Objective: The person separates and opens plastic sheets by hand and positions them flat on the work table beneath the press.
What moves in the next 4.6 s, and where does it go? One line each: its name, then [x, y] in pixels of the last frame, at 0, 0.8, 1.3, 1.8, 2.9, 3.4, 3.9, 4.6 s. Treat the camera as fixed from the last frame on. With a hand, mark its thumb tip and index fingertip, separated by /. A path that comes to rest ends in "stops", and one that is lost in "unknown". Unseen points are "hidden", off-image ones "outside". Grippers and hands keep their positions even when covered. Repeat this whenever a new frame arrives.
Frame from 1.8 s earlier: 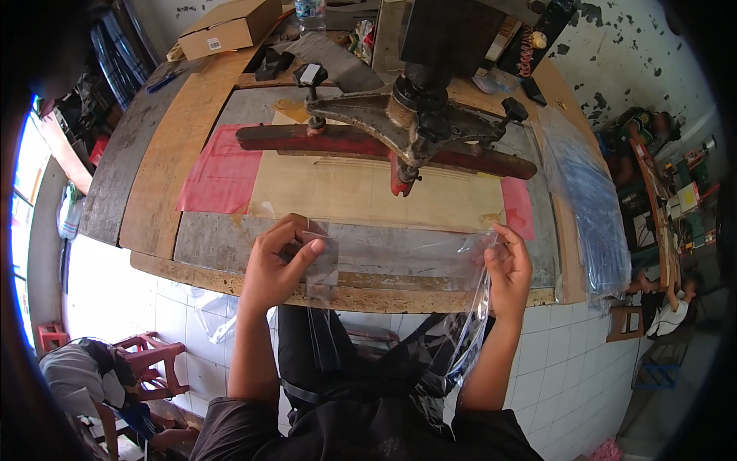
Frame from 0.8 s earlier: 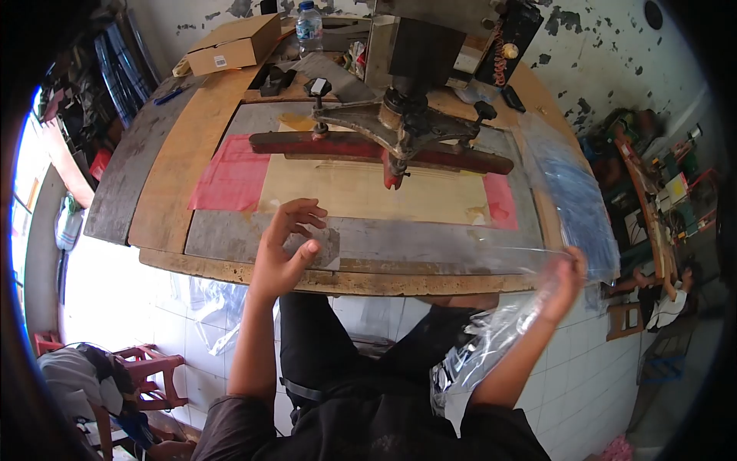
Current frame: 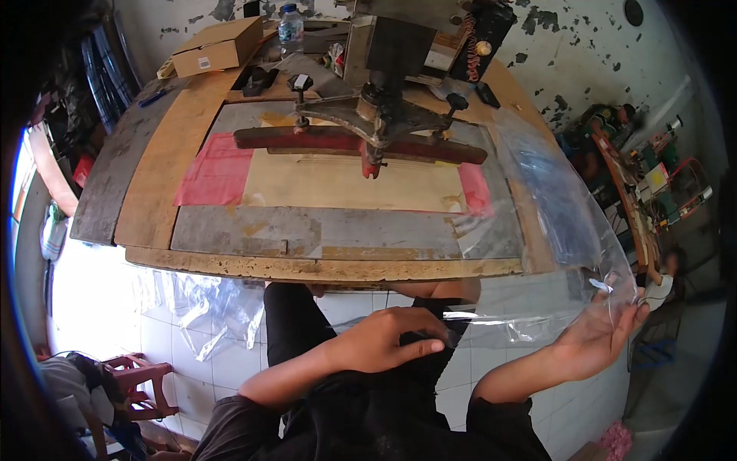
clear plastic sheet: [536, 271] [365, 322] [373, 321] [394, 317] [390, 319] [392, 302] [394, 302] [379, 286]
left hand: [442, 358]/[444, 342] [307, 309]/[323, 323] [332, 290]/[346, 301] [360, 290]/[370, 290] [386, 306]/[393, 295] [342, 293]/[338, 283] [324, 307]/[311, 281] [315, 216]/[307, 194]
right hand: [633, 316]/[644, 300] [481, 335]/[497, 306] [424, 324]/[415, 287] [441, 328]/[435, 275] [403, 300]/[409, 280] [451, 271]/[454, 259] [492, 246]/[487, 247] [456, 206]/[454, 209]

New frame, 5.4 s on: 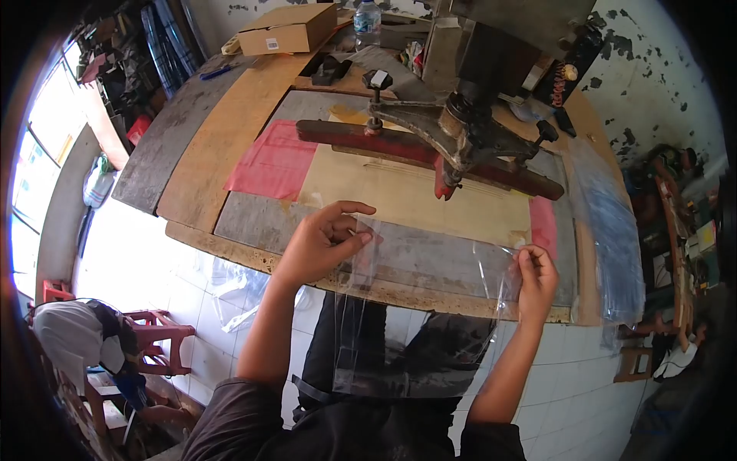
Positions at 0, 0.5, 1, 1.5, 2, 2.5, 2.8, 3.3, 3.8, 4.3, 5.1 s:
left hand: [363, 237]/[369, 211] [364, 236]/[368, 211] [365, 232]/[361, 203] [365, 227]/[354, 210] [364, 229]/[367, 217] [364, 231]/[366, 204] [361, 226]/[362, 200] [355, 219]/[356, 197] [351, 216]/[352, 193] [350, 213]/[351, 192] [334, 239]/[333, 205]
right hand: [523, 252]/[522, 249] [523, 250]/[522, 240] [523, 251]/[522, 241] [522, 250]/[521, 240] [522, 249]/[521, 238] [521, 257]/[524, 242] [516, 259]/[516, 246] [511, 258]/[511, 244] [509, 259]/[509, 243] [507, 260]/[509, 251] [513, 276]/[514, 266]

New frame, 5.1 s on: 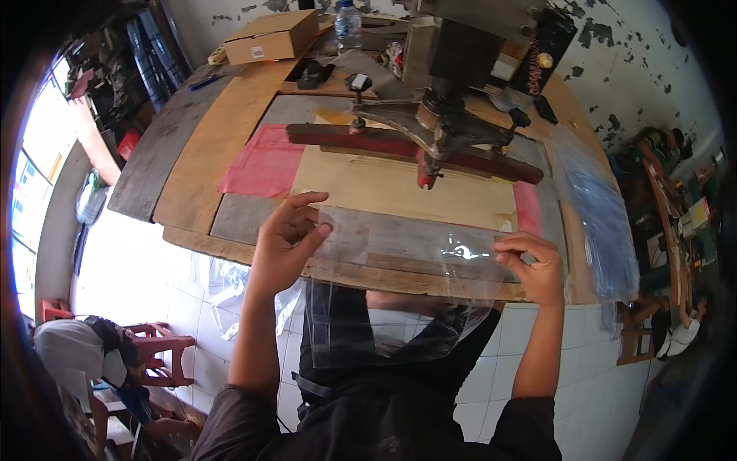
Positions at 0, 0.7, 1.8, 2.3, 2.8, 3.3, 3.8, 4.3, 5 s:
clear plastic sheet: [403, 288] [410, 298] [412, 302] [416, 300] [417, 303] [420, 293] [424, 285] [424, 285] [417, 286]
left hand: [325, 229]/[323, 197] [342, 249]/[343, 222] [346, 245]/[348, 237] [350, 233]/[350, 216] [352, 241]/[352, 221] [343, 232]/[345, 215] [340, 229]/[341, 211] [338, 228]/[339, 209] [351, 188]/[350, 177]
right hand: [499, 256]/[499, 245] [516, 267]/[521, 259] [493, 285]/[526, 273] [498, 254]/[503, 256] [495, 251]/[495, 254] [509, 249]/[508, 251] [520, 242]/[518, 235] [525, 239]/[525, 226] [489, 205]/[492, 200]

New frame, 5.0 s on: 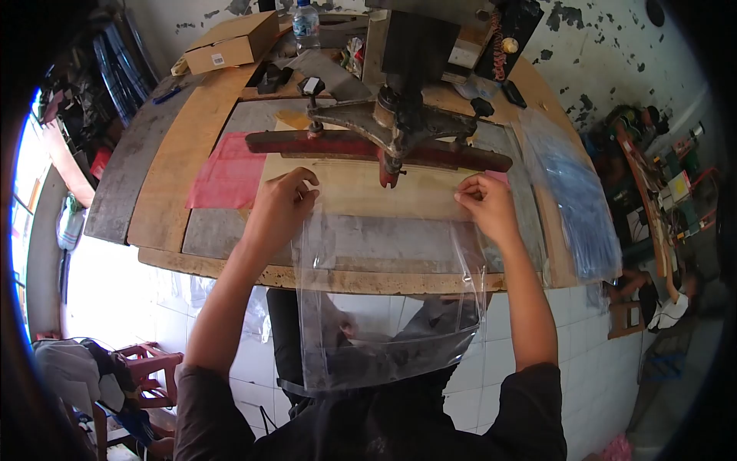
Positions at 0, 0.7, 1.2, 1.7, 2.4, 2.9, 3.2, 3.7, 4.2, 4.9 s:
clear plastic sheet: [389, 286] [383, 277] [379, 269] [377, 259] [379, 251] [387, 251] [387, 252] [388, 252] [381, 250] [381, 246]
left hand: [312, 192]/[311, 181] [311, 192]/[316, 184] [314, 222]/[310, 192] [321, 217]/[311, 182] [323, 209]/[314, 175] stops
right hand: [457, 196]/[460, 191] [449, 195]/[449, 190] [453, 215]/[450, 194] [448, 213]/[450, 185] [450, 205]/[450, 178] [450, 205]/[454, 181] stops

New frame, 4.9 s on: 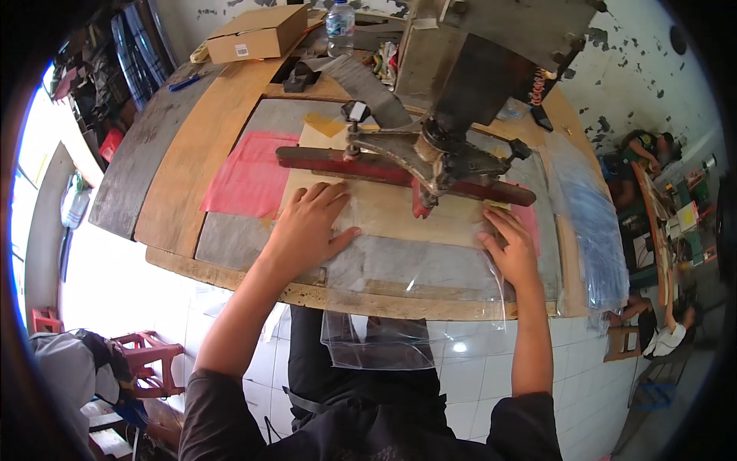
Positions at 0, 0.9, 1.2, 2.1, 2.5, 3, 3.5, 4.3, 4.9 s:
left hand: [355, 230]/[348, 196] [354, 232]/[349, 195] [354, 230]/[348, 194] [297, 254]/[293, 241] [295, 252]/[292, 246] stops
right hand: [480, 236]/[488, 212] [480, 237]/[489, 215] [482, 234]/[491, 213] [535, 271]/[532, 261] [545, 270]/[531, 273] [545, 273]/[532, 280] stops

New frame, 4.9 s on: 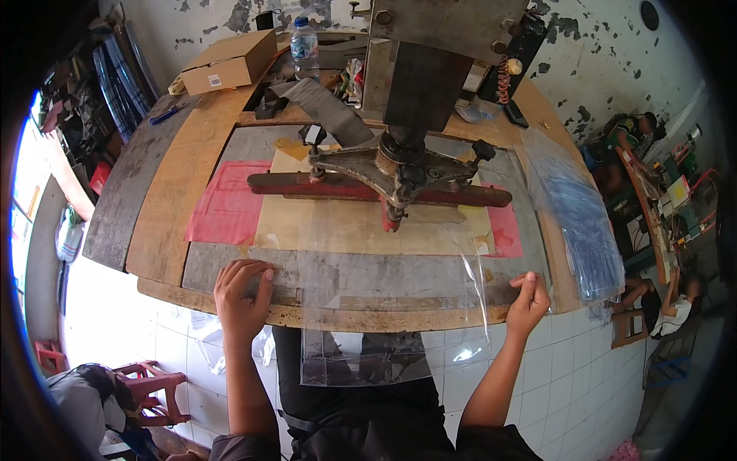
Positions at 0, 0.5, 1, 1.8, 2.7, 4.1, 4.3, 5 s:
clear plastic sheet: [386, 290] [386, 290] [386, 290] [386, 290] [386, 290] [394, 292] [391, 304] [383, 322]

